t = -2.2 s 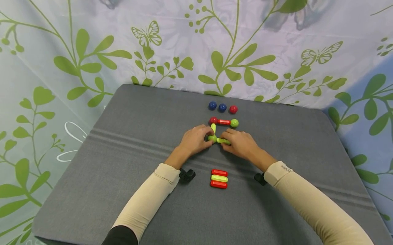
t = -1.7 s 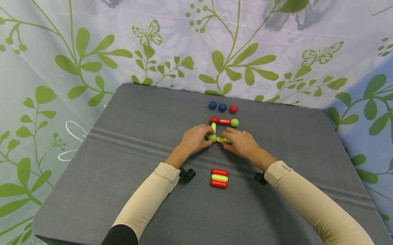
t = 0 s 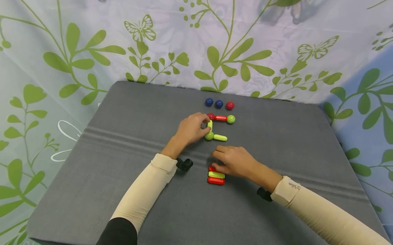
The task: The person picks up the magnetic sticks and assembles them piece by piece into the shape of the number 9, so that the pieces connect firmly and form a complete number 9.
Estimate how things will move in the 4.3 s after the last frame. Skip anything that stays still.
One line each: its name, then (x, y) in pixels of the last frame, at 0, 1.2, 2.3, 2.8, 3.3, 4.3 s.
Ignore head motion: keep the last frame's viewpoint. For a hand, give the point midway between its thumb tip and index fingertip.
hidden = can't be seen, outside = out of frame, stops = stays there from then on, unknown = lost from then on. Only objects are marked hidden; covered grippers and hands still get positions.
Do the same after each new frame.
red magnetic stick: (213, 169) (220, 163) (238, 130) (236, 127) (236, 125) (234, 124)
left hand: (212, 125) (224, 118) stops
right hand: (216, 163) (224, 165) (240, 131) (240, 129) stops

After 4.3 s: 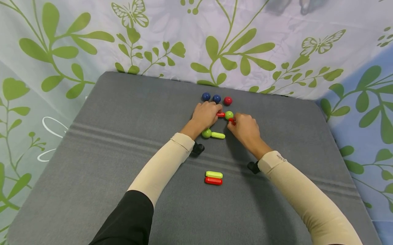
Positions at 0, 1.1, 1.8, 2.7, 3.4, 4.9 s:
red magnetic ball: (228, 101) (228, 101) (228, 101) (228, 101) (227, 100) (226, 118)
left hand: (222, 113) (222, 115) (220, 135) stops
right hand: (237, 125) (235, 126) (216, 168) (232, 126) (232, 100) (230, 120)

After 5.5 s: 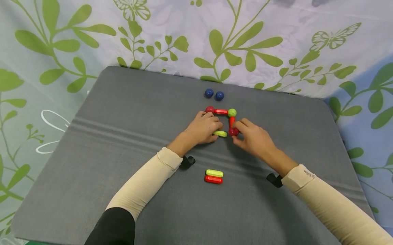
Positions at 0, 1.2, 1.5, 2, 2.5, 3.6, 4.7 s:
left hand: (221, 134) (223, 133) (223, 133) (223, 134) (221, 135) (224, 135) (229, 134)
right hand: (236, 135) (235, 137) (235, 136) (234, 136) (234, 131) (237, 124) (234, 128)

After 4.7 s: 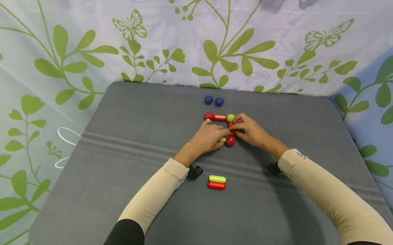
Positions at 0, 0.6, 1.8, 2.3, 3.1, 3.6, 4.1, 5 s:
lime green magnetic stick: (222, 140) (219, 137) (219, 137) (219, 137) (218, 137) (216, 137) stops
left hand: (230, 139) (226, 137) (226, 136) (227, 138) (225, 136) (226, 145) (223, 183) (221, 179)

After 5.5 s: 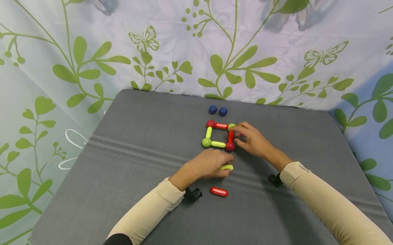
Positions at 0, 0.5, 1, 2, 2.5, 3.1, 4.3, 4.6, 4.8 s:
lime green magnetic stick: (226, 167) (224, 155) (226, 156) (228, 157) stops
left hand: (232, 169) (230, 150) (232, 152) (232, 151) (233, 151) stops
right hand: (235, 136) (236, 138) (236, 138) (236, 144) stops

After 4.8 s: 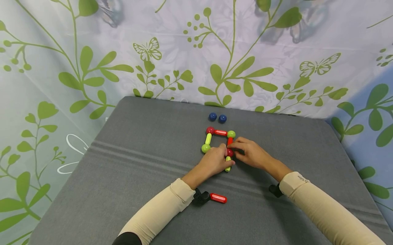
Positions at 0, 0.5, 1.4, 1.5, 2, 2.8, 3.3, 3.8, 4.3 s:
blue magnetic ball: (222, 118) (222, 118) (222, 118) (222, 118) (223, 119) (226, 124) (230, 138) (234, 157) (234, 172)
right hand: (234, 151) (235, 149) (228, 118) (226, 118) (227, 119) (228, 126) (232, 140) (237, 160) (237, 175)

